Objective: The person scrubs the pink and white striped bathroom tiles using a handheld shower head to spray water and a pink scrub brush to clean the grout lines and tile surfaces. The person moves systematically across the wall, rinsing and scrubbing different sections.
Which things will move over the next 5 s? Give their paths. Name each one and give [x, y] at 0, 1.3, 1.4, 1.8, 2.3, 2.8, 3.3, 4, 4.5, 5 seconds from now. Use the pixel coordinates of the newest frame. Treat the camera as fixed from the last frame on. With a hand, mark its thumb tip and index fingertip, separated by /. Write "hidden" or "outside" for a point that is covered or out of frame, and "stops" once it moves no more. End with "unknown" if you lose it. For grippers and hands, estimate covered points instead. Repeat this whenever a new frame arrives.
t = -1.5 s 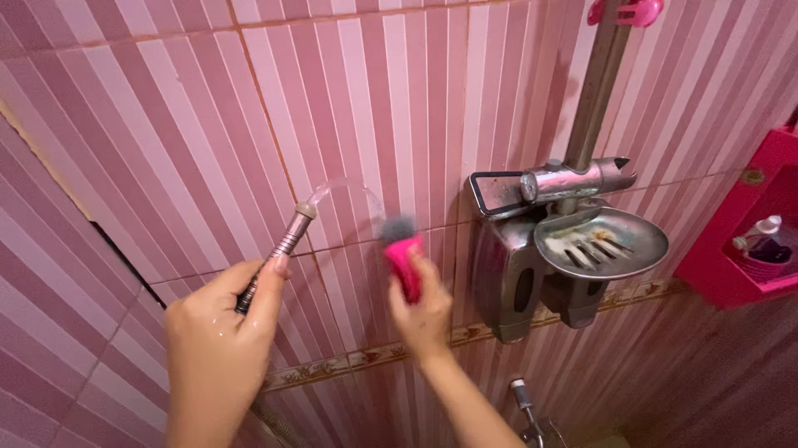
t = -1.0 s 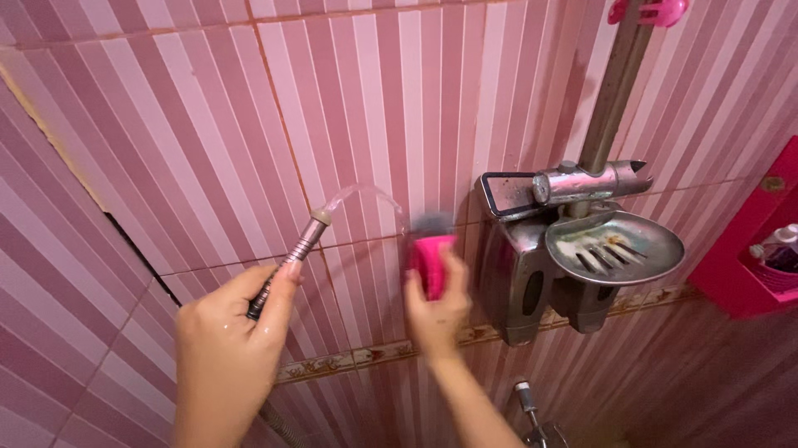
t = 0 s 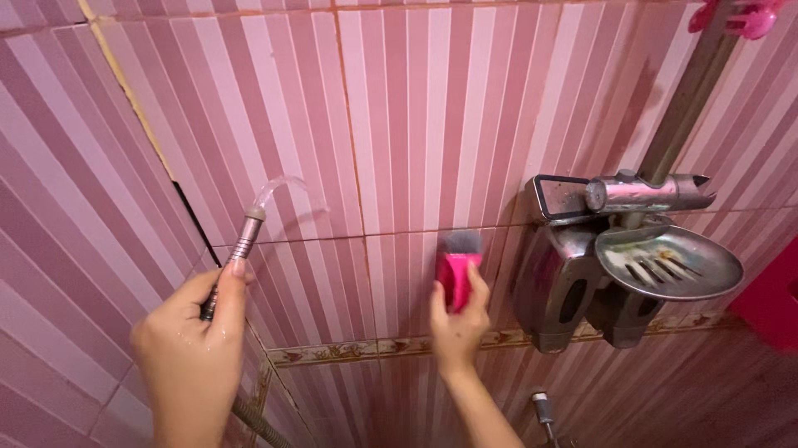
metal shower hose: [242, 248] [217, 258] [197, 269] [164, 309] [167, 329] [178, 349] [205, 348] [258, 332] [284, 323] [295, 316]
pink scrub brush: [459, 271] [405, 274] [415, 255] [320, 296] [294, 320] [279, 328] [298, 315] [408, 321] [435, 312] [395, 319]
left hand: [233, 268]/[234, 273] [214, 279]/[225, 289] [191, 284]/[197, 285] [160, 325]/[172, 327] [164, 351]/[175, 345] [178, 372]/[187, 366] [201, 372]/[209, 371] [255, 346]/[261, 346] [283, 336]/[286, 334] [291, 341]/[295, 342]
right hand: [438, 286]/[465, 269] [399, 288]/[414, 255] [402, 269]/[424, 237] [333, 322]/[298, 291] [300, 346]/[260, 317] [285, 356]/[249, 326] [308, 341]/[278, 312] [405, 334]/[401, 312] [429, 328]/[439, 300] [387, 337]/[385, 314]

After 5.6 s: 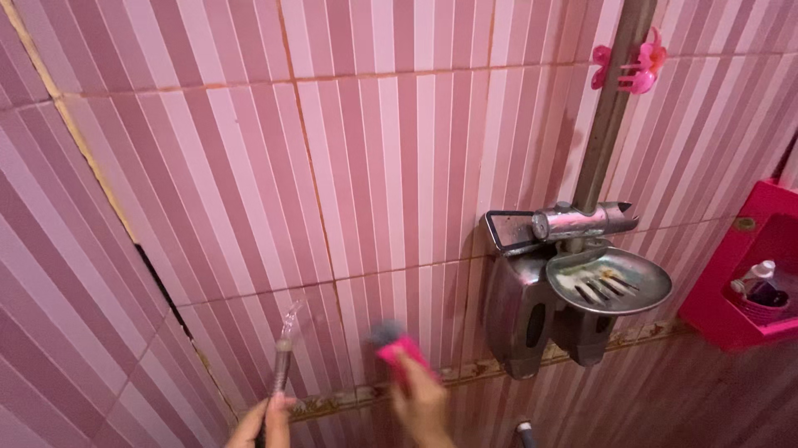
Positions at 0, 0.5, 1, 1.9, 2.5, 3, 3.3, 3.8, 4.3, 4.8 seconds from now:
metal shower hose: [279, 378] [307, 362] [333, 348] [336, 355] [287, 378] [196, 430] outside outside outside outside
pink scrub brush: [401, 352] [387, 339] [397, 295] [450, 345] [421, 365] [337, 361] [329, 411] outside outside [192, 366]
left hand: [279, 397]/[283, 390] [307, 383]/[310, 380] [334, 363]/[336, 365] [336, 370]/[337, 369] [287, 392]/[289, 390] outside/[204, 447] outside outside outside outside
right hand: [395, 372]/[398, 345] [380, 361]/[388, 332] [395, 318]/[408, 289] [439, 358]/[459, 334] [414, 381]/[428, 353] [333, 385]/[336, 356] [325, 431]/[325, 391] outside outside [184, 396]/[203, 330]

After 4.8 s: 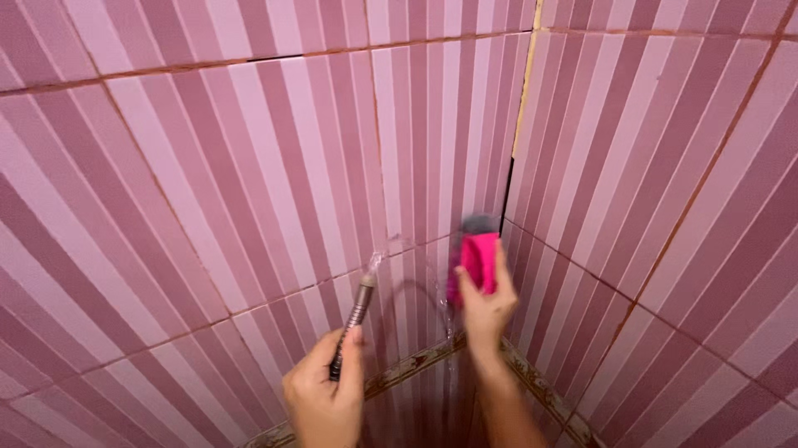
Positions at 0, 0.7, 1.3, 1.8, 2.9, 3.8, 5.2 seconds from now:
metal shower hose: [357, 314] [293, 343] [285, 348] [303, 345] [326, 255] [352, 266] [309, 356]
pink scrub brush: [476, 258] [437, 270] [394, 301] [423, 289] [491, 100] [478, 223] [471, 214]
left hand: [352, 332]/[350, 332] [299, 356]/[298, 359] [286, 367]/[289, 368] [298, 362]/[298, 364] [324, 272]/[318, 284] [347, 281]/[351, 289] [307, 373]/[310, 376]
right hand: [460, 269]/[499, 242] [424, 286]/[450, 259] [387, 321]/[408, 286] [410, 305]/[436, 277] [470, 128]/[523, 71] [463, 237]/[501, 202] [458, 227]/[479, 217]

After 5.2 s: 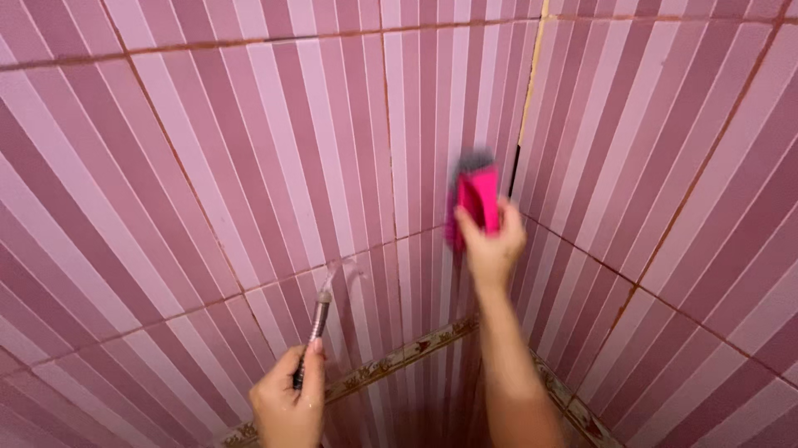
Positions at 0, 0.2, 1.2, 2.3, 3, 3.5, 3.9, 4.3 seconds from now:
metal shower hose: [317, 329] [318, 327] [292, 357] [245, 370] [198, 390] [184, 400] [167, 406] [139, 422]
pink scrub brush: [475, 198] [453, 211] [405, 358] [360, 240] [350, 295] [316, 367] [265, 289] [273, 383]
left hand: [315, 344]/[318, 348] [316, 344]/[318, 352] [290, 373]/[288, 374] [245, 386]/[248, 391] [195, 410]/[203, 412] [183, 417]/[195, 421] [164, 429]/[176, 427] [138, 437]/[151, 439]
right hand: [462, 210]/[483, 201] [440, 239]/[457, 235] [394, 363]/[403, 356] [346, 269]/[372, 229] [334, 315]/[357, 281] [305, 386]/[321, 356] [255, 315]/[270, 277] [263, 404]/[277, 371]

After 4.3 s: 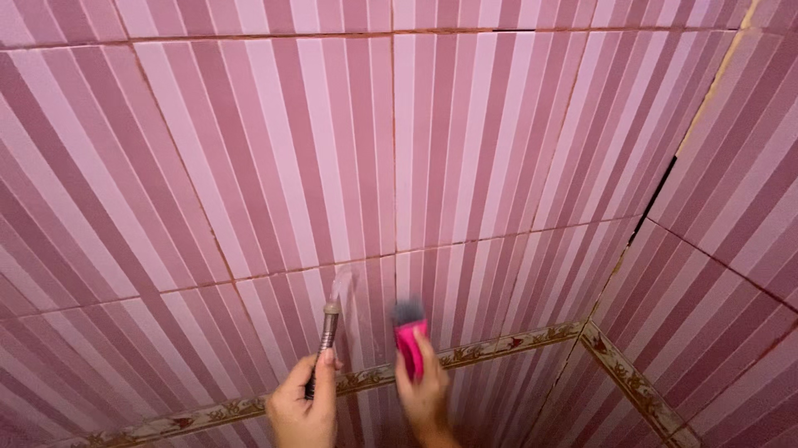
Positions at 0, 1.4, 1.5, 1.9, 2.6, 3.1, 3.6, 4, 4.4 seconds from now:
metal shower hose: [325, 341] [266, 370] [255, 376] [195, 382] [135, 403] [132, 402] [120, 402] [116, 409] [112, 414]
pink scrub brush: [410, 339] [387, 267] [381, 328] [327, 291] [287, 297] [274, 390] [241, 319] [230, 316] [251, 371]
left hand: [327, 352]/[331, 358] [266, 388]/[280, 396] [255, 392]/[267, 397] [193, 399]/[207, 407] [127, 421]/[144, 428] [126, 422]/[144, 427] [111, 425]/[131, 429] [107, 431]/[124, 440] [105, 433]/[123, 441]
right hand: [399, 355]/[417, 328] [376, 291]/[400, 252] [371, 347]/[389, 314] [314, 309]/[334, 275] [276, 314]/[312, 281] [264, 395]/[293, 365] [227, 343]/[262, 302] [213, 340]/[253, 301] [238, 384]/[269, 351]

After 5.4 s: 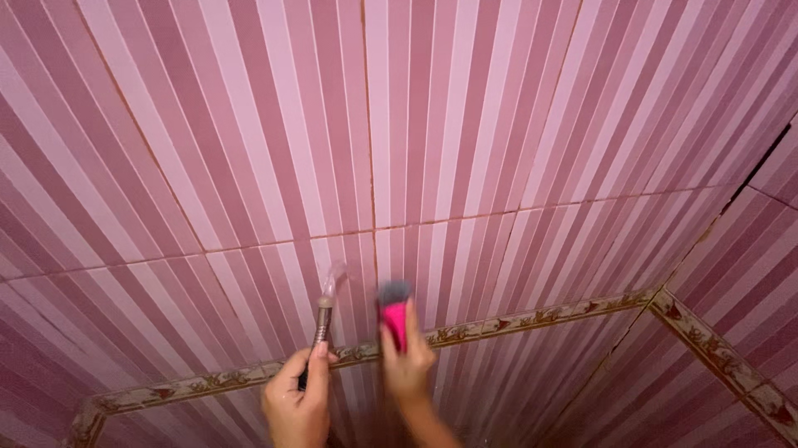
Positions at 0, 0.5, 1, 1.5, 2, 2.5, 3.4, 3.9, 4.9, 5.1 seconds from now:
metal shower hose: [320, 333] [363, 322] [395, 314] [439, 266] [486, 265] [523, 263] [565, 262] [600, 243] [626, 232] [634, 227]
pink scrub brush: [395, 316] [424, 333] [487, 225] [507, 244] [509, 326] [558, 259] [582, 310] [628, 255] [643, 287] [714, 212]
left hand: [320, 346]/[328, 354] [364, 336]/[366, 343] [396, 327]/[399, 336] [440, 278]/[440, 291] [487, 276]/[484, 290] [527, 276]/[522, 289] [568, 273]/[562, 288] [603, 254]/[592, 271] [629, 241]/[617, 257] [637, 236]/[623, 250]
right hand: [385, 323]/[414, 294] [416, 340]/[442, 315] [473, 247]/[512, 212] [494, 258]/[532, 228] [503, 336]/[523, 310] [545, 275]/[579, 244] [569, 317]/[600, 293] [610, 267]/[651, 240] [625, 289]/[667, 270] [685, 229]/[746, 199]

